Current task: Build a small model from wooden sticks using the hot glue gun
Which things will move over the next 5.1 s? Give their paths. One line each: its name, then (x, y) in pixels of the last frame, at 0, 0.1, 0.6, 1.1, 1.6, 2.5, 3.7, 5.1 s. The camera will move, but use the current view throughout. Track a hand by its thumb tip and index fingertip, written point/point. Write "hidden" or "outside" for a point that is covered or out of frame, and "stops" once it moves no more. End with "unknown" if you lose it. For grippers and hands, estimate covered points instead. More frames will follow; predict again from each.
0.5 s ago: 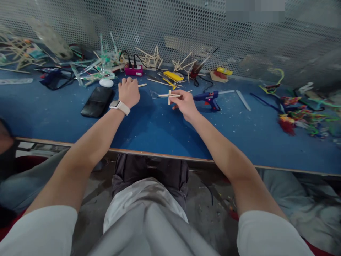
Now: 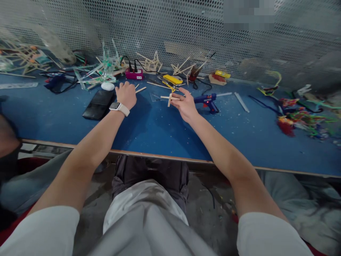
long thin wooden stick: (137, 92) (137, 92) (137, 92) (142, 92) (147, 89) (167, 96) (167, 103) (167, 100)
long thin wooden stick: (138, 93) (138, 93) (138, 93) (143, 94) (149, 91) (171, 96) (174, 105) (175, 104)
right hand: (171, 102)/(176, 89) (171, 105)/(175, 88) (169, 105)/(171, 89) (173, 101)/(171, 101) (177, 97)/(176, 96) (170, 92)/(169, 96) (173, 94)/(170, 91) (172, 93)/(170, 93)

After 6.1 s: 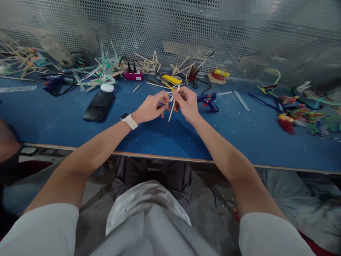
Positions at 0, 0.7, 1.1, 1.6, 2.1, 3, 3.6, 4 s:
long thin wooden stick: (167, 100) (163, 106) (164, 108) (165, 110) (166, 111) (160, 122) (159, 125) (160, 125)
long thin wooden stick: (173, 106) (171, 107) (170, 109) (170, 110) (171, 111) (171, 121) (167, 124) (167, 123)
left hand: (168, 107)/(168, 105) (170, 99)/(167, 103) (171, 103)/(168, 103) (174, 106)/(169, 107) (176, 108)/(170, 110) (165, 114)/(167, 108) (162, 114)/(165, 112) (164, 115)/(166, 115)
right hand: (174, 91)/(172, 95) (169, 95)/(163, 96) (167, 95)/(162, 99) (168, 94)/(164, 99) (170, 95)/(168, 103) (166, 108)/(166, 107) (168, 114)/(165, 113) (206, 84)/(211, 75)

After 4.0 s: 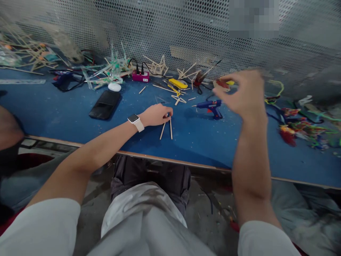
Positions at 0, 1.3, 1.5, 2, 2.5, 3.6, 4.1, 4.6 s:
long thin wooden stick: (164, 127) (162, 127) (163, 122) (167, 109) (170, 108) stops
blue hot glue gun: (212, 106) (193, 106) (194, 107) (199, 103) stops
left hand: (168, 118)/(170, 118) (164, 117)/(161, 119) (162, 115)/(162, 116) (169, 105)/(170, 111) (171, 105)/(173, 111) stops
right hand: (213, 91)/(218, 83) (185, 110)/(188, 114) (187, 109)/(187, 114) (194, 103)/(191, 109) (193, 103)/(192, 111) (192, 103)/(195, 110) stops

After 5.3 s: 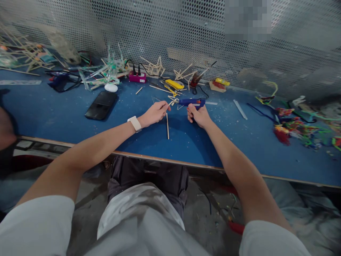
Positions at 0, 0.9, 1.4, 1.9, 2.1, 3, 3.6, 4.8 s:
long thin wooden stick: (167, 108) (167, 108) (165, 108) (161, 108) (159, 107) (159, 104) (161, 104) (164, 103)
long thin wooden stick: (168, 126) (168, 126) (168, 126) (168, 126) (168, 126) (168, 115) hidden (173, 106)
blue hot glue gun: (194, 103) (195, 103) (201, 100) (207, 104) stops
left hand: (168, 105)/(169, 111) (167, 105)/(169, 111) (168, 105)/(168, 110) (166, 102)/(166, 106) (164, 98)/(165, 103) (164, 95)/(164, 99) (169, 95)/(169, 98) (170, 96)/(168, 99)
right hand: (187, 103)/(191, 111) (187, 103)/(189, 111) (192, 100)/(194, 108) (200, 106)/(204, 108) (238, 87)/(227, 92) (169, 114)/(169, 115) (167, 98)/(166, 100) (172, 95)/(171, 96)

